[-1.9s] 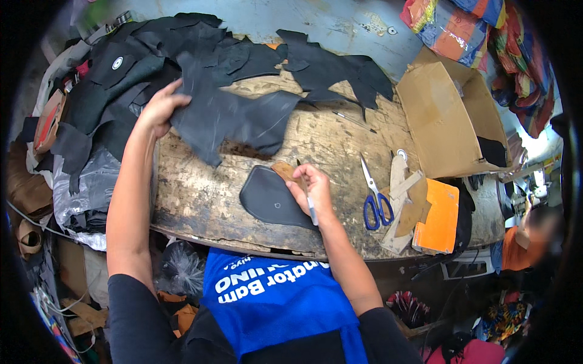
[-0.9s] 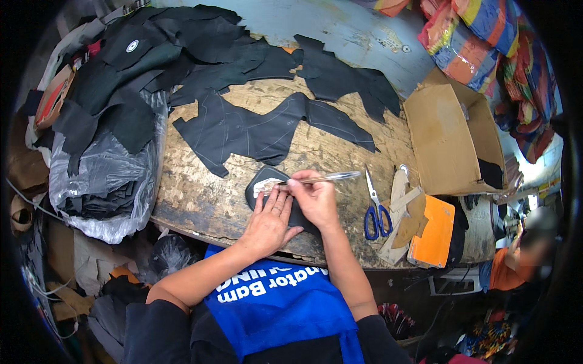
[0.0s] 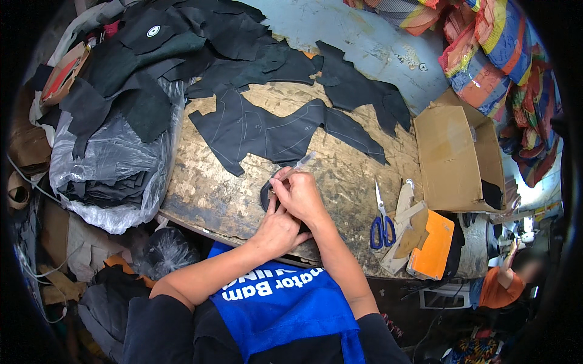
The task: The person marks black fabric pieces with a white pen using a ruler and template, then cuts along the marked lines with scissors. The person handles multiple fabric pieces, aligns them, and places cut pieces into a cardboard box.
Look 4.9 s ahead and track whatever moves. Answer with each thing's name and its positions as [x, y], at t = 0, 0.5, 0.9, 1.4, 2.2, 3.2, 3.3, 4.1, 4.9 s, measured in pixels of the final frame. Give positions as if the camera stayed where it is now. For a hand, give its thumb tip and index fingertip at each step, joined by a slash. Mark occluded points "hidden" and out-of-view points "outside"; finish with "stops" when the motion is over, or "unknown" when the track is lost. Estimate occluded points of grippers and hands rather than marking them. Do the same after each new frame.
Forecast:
small curved black fabric piece: [267, 195] [267, 195] [267, 195] [267, 195] [267, 195] [267, 195] [267, 195] [310, 214] [313, 177]
small cardboard template: [276, 190] [274, 191] [276, 190] [282, 188] [275, 191] [218, 185] [218, 182] [213, 185] [213, 185]
clear marking pen: [293, 167] [296, 165] [303, 167] [316, 173] [303, 191] [326, 197] [327, 195] [355, 170] [357, 166]
blue-handled scissors: [381, 217] [381, 217] [381, 217] [381, 217] [381, 217] [381, 217] [381, 217] [381, 217] [373, 228]
left hand: [308, 234]/[307, 207] [307, 231]/[307, 208] [307, 234]/[301, 209] [303, 229]/[300, 200] [291, 166]/[292, 156] [213, 191]/[207, 167] [213, 190]/[208, 166] [294, 202]/[297, 176] [295, 172]/[297, 146]
right hand: [273, 182]/[276, 183] [278, 174]/[280, 176] [284, 176]/[286, 177] [298, 179]/[300, 179] [276, 195]/[278, 195] [298, 189]/[298, 190] [298, 188]/[298, 189] [331, 181]/[333, 191] [366, 241]/[371, 230]

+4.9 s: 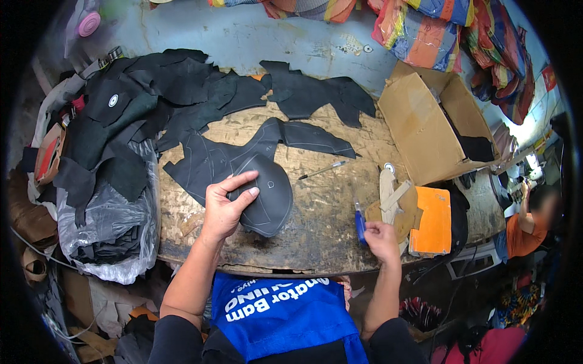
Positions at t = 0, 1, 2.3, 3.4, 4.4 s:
small curved black fabric piece: [266, 196] [274, 186] [327, 226] [350, 210] [350, 210]
blue-handled scissors: [360, 223] [291, 260] [330, 249] [374, 228] [315, 224]
left hand: [258, 194]/[254, 170] [267, 211]/[265, 163] [312, 245]/[333, 203] [265, 145]/[246, 131] [257, 193]/[245, 172]
right hand: [357, 237]/[361, 225] [284, 300]/[278, 255] [313, 254]/[313, 257] [369, 228]/[374, 230] [319, 232]/[330, 228]

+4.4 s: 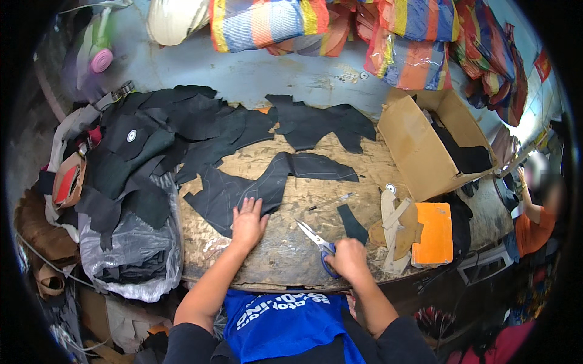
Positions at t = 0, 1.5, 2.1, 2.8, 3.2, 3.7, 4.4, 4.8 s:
large black fabric piece with white markings: [248, 191] [226, 197] [413, 105] [467, 156] stops
small curved black fabric piece: [353, 225] [353, 225] [353, 225] [353, 225] [353, 225] [353, 225] [333, 191] [315, 178]
clear marking pen: [330, 201] [330, 201] [330, 201] [330, 201] [330, 201] [330, 201] [325, 184] [299, 163]
blue-handled scissors: [322, 245] [330, 249] [330, 249] [330, 249] [323, 241] [284, 214] [258, 195] [258, 195]
stack of cardboard templates: [397, 227] [397, 227] [397, 227] [397, 227] [391, 220] [381, 208] [405, 213] [342, 220]
left hand: [270, 219]/[258, 200] [276, 219]/[272, 208] [239, 249]/[224, 234] [230, 248]/[221, 239] [345, 272]/[347, 255] [300, 232]/[297, 214] [332, 227]/[329, 208] [306, 209]/[318, 214]
right hand: [328, 252]/[337, 248] [254, 195]/[269, 192] [429, 106]/[434, 101] [437, 195]/[451, 198] [371, 252]/[394, 242] [374, 221]/[405, 219] [408, 221]/[423, 218] [342, 231]/[370, 211]

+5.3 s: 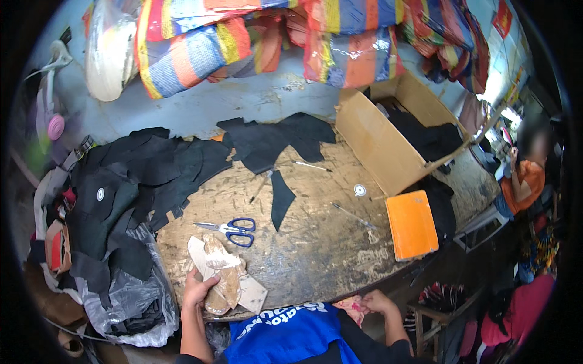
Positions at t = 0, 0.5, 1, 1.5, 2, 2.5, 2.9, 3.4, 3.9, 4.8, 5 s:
clear marking pen: [261, 186] [261, 186] [263, 181] [272, 194] [329, 186] [356, 166] [359, 170] stops
stack of cardboard templates: [224, 273] [227, 275] [220, 265] [220, 265] [220, 265] [220, 265] [220, 265] [229, 270] [228, 265] [233, 221] [233, 221]
orange notebook: [412, 225] [412, 225] [412, 225] [412, 225] [412, 225] [412, 225] [412, 225] [412, 225] [406, 228] [273, 264] [258, 276]
white pen with black tip: [312, 166] [312, 166] [312, 166] [304, 182] [331, 187] [357, 166] [361, 171] stops
thin clear pen: [355, 217] [355, 217] [350, 212] [310, 183] [328, 184] [354, 164] [357, 168] stops
left hand: [221, 277]/[212, 262] [227, 278]/[194, 257] [262, 190]/[256, 187] [276, 200]/[277, 201] [335, 199]/[329, 187] [320, 236]/[312, 216] [257, 272]/[242, 257] [258, 302]/[237, 277] [260, 293]/[236, 270] [219, 256]/[227, 249] [208, 273]/[220, 264]
right hand: [355, 300]/[359, 304] [353, 290]/[355, 289] [355, 220]/[359, 215] [322, 191]/[322, 188] [331, 192]/[328, 194] [362, 175]/[366, 173] [387, 186]/[397, 186] [420, 233]/[436, 231] [412, 238]/[417, 233] [301, 260]/[293, 240] [281, 273]/[265, 250]

